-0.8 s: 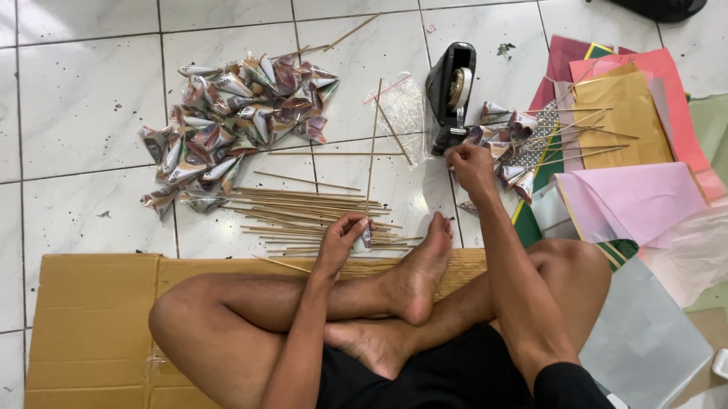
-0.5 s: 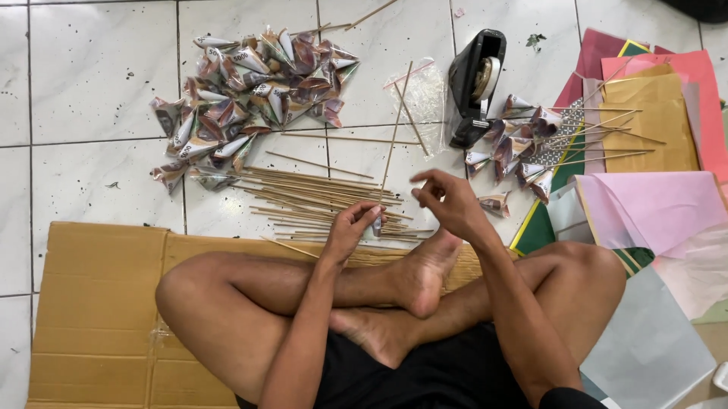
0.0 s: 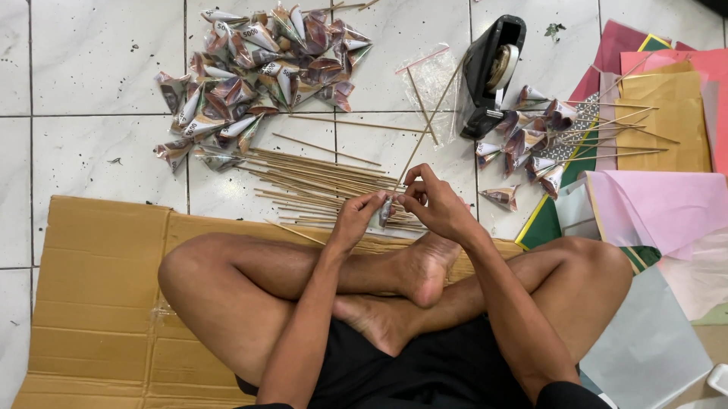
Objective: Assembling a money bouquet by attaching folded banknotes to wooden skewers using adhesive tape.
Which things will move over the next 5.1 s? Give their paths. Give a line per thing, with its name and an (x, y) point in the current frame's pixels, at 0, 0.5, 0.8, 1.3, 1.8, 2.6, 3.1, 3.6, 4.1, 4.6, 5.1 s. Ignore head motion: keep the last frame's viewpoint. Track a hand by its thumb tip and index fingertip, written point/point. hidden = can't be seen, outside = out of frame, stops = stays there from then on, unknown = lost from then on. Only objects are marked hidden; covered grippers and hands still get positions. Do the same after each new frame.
folded banknote cone: (386, 210) (385, 215) (383, 214) (384, 215) (383, 216) (380, 226) (380, 221) (385, 225) (386, 224) (382, 228) (383, 233)
wooden skewer: (430, 123) (430, 128) (428, 127) (430, 127) (429, 127) (448, 159) (426, 136) (414, 130) (424, 129) (421, 131) (428, 138)
left hand: (386, 194)/(395, 191) (391, 198)/(398, 197) (390, 198)/(395, 194) (387, 200)/(395, 194) (386, 202)/(394, 196) (389, 210)/(385, 202) (386, 204)/(386, 198) (397, 213)/(392, 211) stops
right hand: (402, 203)/(405, 186) (400, 201)/(405, 185) (405, 199)/(410, 185) (399, 204)/(401, 189) (398, 201)/(406, 187) (391, 218)/(389, 211) (397, 201)/(395, 197) (394, 206)/(393, 206) (393, 208)/(395, 208) (394, 202)/(395, 205) (396, 211)/(396, 210)

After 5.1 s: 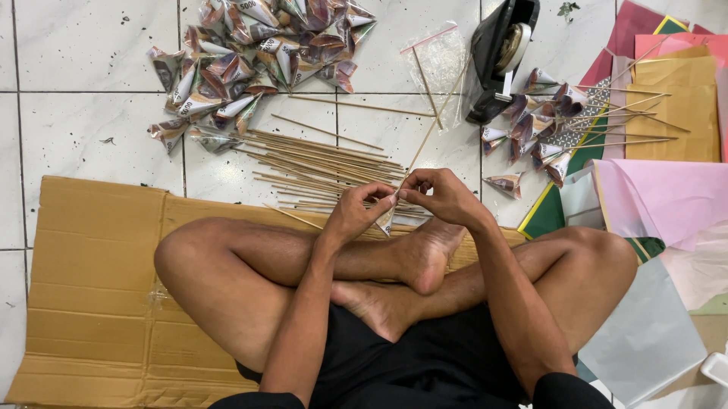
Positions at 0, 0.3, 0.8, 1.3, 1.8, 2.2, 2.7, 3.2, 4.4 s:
wooden skewer: (435, 122) (432, 122) (435, 122) (438, 125) (450, 119) (442, 114) (443, 112) (430, 117) (461, 141)
right hand: (399, 196)/(400, 196) (400, 193)/(400, 191) (397, 196)/(397, 193) (395, 195)/(394, 191) (393, 195)/(393, 193) (398, 190)/(394, 191) (394, 198)/(395, 199) (387, 209)/(388, 207) (399, 187)/(401, 198)

